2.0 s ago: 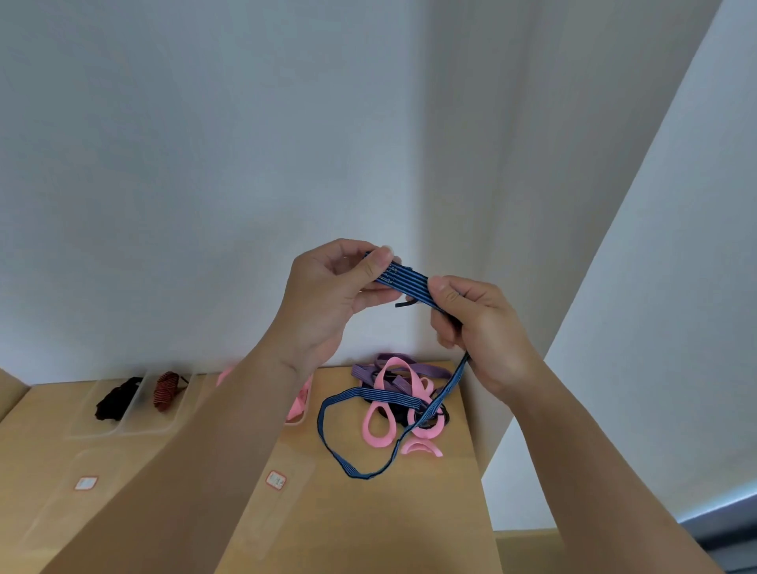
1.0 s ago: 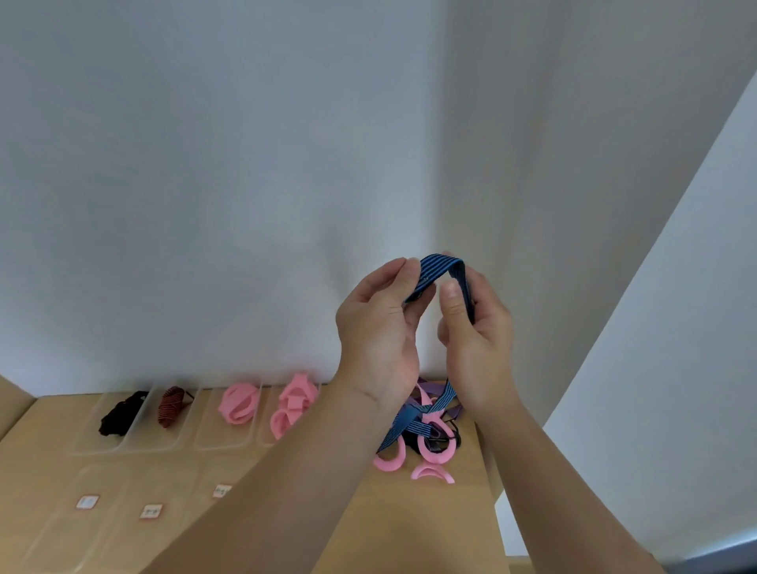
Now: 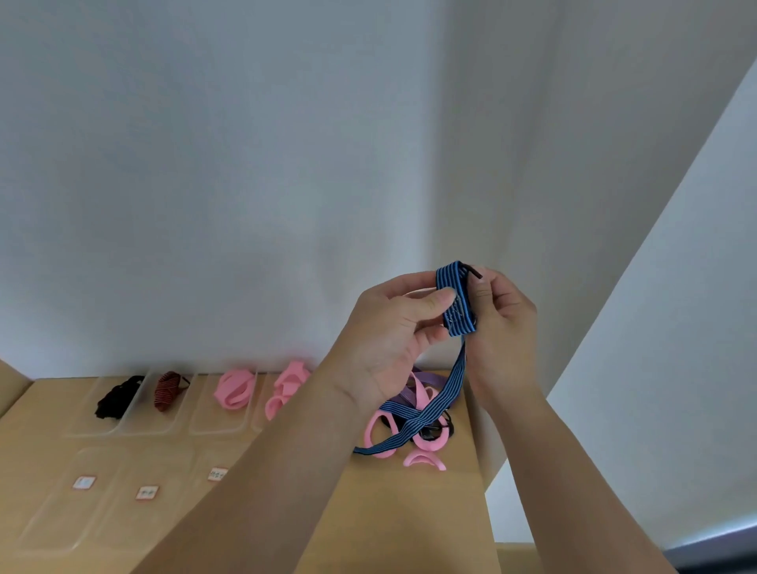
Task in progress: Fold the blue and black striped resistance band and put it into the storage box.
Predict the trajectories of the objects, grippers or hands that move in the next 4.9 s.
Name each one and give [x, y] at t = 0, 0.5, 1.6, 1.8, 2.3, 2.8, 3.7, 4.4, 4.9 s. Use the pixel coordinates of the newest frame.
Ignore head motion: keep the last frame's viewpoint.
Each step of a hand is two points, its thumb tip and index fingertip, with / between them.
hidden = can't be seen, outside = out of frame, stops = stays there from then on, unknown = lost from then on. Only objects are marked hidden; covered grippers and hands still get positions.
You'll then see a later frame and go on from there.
blue and black striped resistance band: [458, 303] [430, 306] [427, 305] [420, 315] [401, 308] [410, 293] [405, 311] [425, 312] [422, 283]
left hand: [451, 297]/[455, 282] [424, 304]/[425, 295] [416, 298]/[405, 291] [410, 305]/[414, 303] [394, 310]/[394, 294] [413, 316]/[398, 281] [393, 315]/[393, 308] [422, 305]/[424, 279] [403, 283]/[401, 268]
right hand: [474, 274]/[449, 275] [448, 315]/[429, 326] [435, 310]/[443, 337] [432, 316]/[439, 338] [418, 310]/[404, 315] [393, 321]/[385, 292] [420, 310]/[413, 288] [434, 292]/[417, 287] [438, 298]/[441, 272]

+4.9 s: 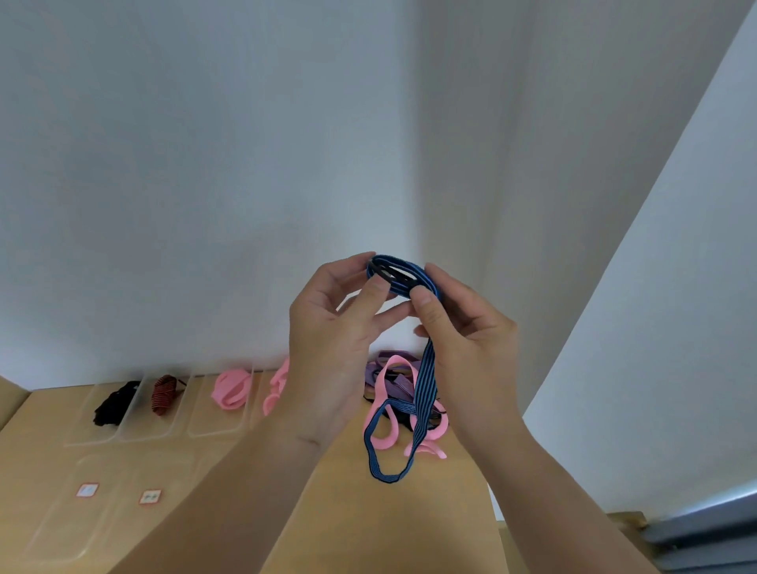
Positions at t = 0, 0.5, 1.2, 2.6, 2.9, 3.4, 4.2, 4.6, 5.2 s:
blue and black striped resistance band: [402, 277] [417, 345] [426, 320] [425, 301] [430, 299] [431, 301] [429, 288] [421, 287] [412, 308]
left hand: [383, 278]/[380, 262] [416, 327]/[408, 341] [420, 310]/[406, 297] [423, 337]/[408, 297] [420, 330]/[421, 288] [416, 336]/[418, 300] [401, 314]/[410, 279] [393, 316]/[406, 274] [413, 344]/[398, 269]
right hand: [420, 291]/[422, 263] [425, 311]/[402, 296] [463, 279]/[435, 273] [446, 316]/[441, 267] [451, 305]/[449, 266] [465, 292]/[447, 278] [479, 275]/[458, 252] [477, 278]/[450, 244] [449, 301]/[435, 287]

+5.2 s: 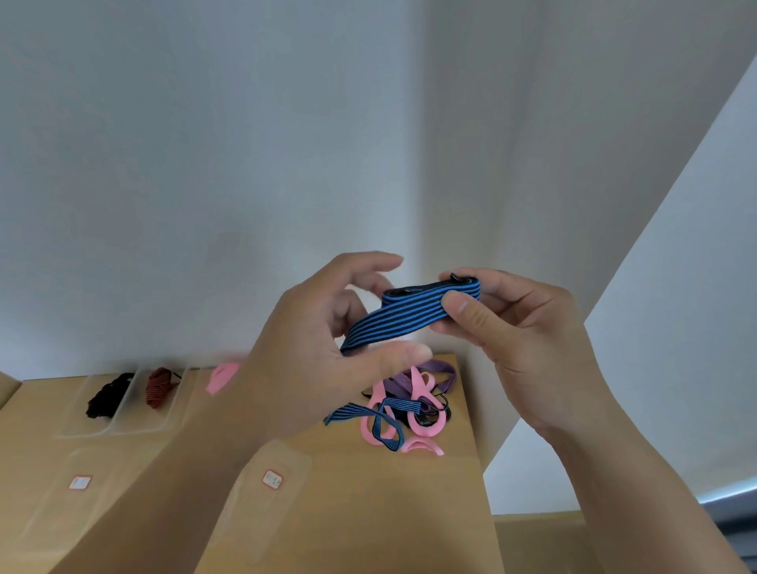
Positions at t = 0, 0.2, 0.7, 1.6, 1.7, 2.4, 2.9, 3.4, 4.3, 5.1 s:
blue and black striped resistance band: [419, 307] [426, 302] [448, 316] [436, 292] [432, 296] [393, 354] [391, 375] [370, 387] [254, 376] [317, 333]
left hand: [419, 344]/[404, 266] [400, 316]/[389, 304] [387, 310]/[388, 312] [380, 303]/[383, 282] [385, 317]/[395, 281] [385, 363]/[389, 336] [393, 381]/[405, 373] [365, 386]/[386, 379] [240, 366]/[252, 369] [310, 323]/[313, 340]
right hand: [456, 300]/[442, 284] [459, 303]/[455, 277] [477, 324]/[475, 298] [460, 304]/[455, 273] [459, 301]/[450, 275] [397, 366]/[393, 345] [400, 369]/[409, 377] [365, 350]/[382, 416] [228, 370]/[278, 403] [323, 323]/[293, 377]

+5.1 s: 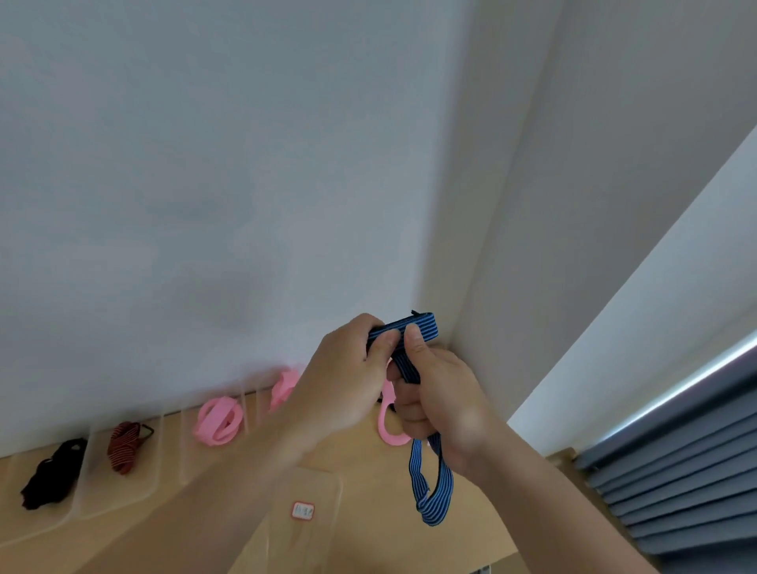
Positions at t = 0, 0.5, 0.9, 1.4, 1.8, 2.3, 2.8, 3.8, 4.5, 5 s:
blue and black striped resistance band: [403, 335] [402, 354] [392, 347] [384, 356] [383, 350] [386, 361] [389, 365] [415, 331] [414, 331] [434, 322]
left hand: [388, 328]/[391, 345] [383, 369]/[386, 347] [390, 333]/[388, 354] [376, 337]/[370, 394] [385, 346]/[379, 380] [359, 383]/[349, 368] [390, 352]/[396, 398] [411, 334]/[406, 369] [406, 329]/[406, 374] [431, 346]/[405, 372]
right hand: [409, 324]/[399, 382] [404, 333]/[409, 379] [389, 334]/[401, 383] [390, 334]/[411, 388] [400, 312]/[404, 381] [396, 338]/[403, 385] [401, 335]/[397, 374] [425, 308]/[429, 367] [416, 301]/[413, 350] [425, 306]/[440, 356]

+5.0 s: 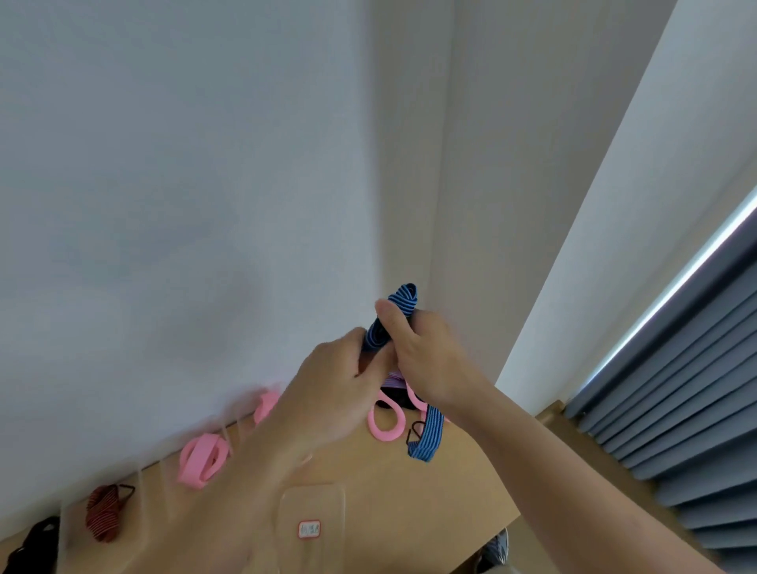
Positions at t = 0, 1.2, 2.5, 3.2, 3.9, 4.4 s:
blue and black striped resistance band: [392, 316] [372, 310] [378, 292] [358, 280] [334, 300] [344, 300]
left hand: [393, 341]/[374, 371] [350, 297]/[363, 355] [367, 323]/[347, 336] [342, 288]/[349, 301] [361, 311]/[331, 295] [339, 282]/[340, 292]
right hand: [379, 302]/[402, 348] [370, 303]/[380, 349] [370, 280]/[385, 353] [354, 304]/[356, 338] [375, 313]/[351, 292] [356, 313]/[356, 274]

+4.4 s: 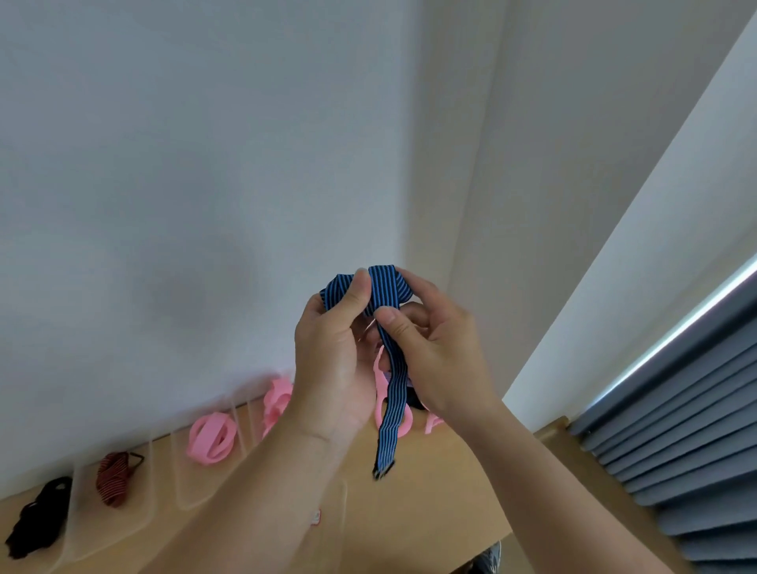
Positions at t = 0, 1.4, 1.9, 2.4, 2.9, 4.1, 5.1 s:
blue and black striped resistance band: [374, 291] [360, 335] [348, 305] [363, 338] [388, 382] [353, 346] [353, 315]
left hand: [372, 272]/[370, 283] [350, 323]/[354, 323] [336, 301]/[354, 289] [349, 315]/[377, 311] [386, 351]/[379, 365] [355, 348]/[341, 335] [337, 321]/[348, 304]
right hand: [384, 306]/[388, 267] [377, 357]/[394, 358] [373, 354]/[361, 357] [391, 351]/[386, 341] [391, 326]/[396, 317] [365, 353]/[401, 360] [368, 350]/[390, 385]

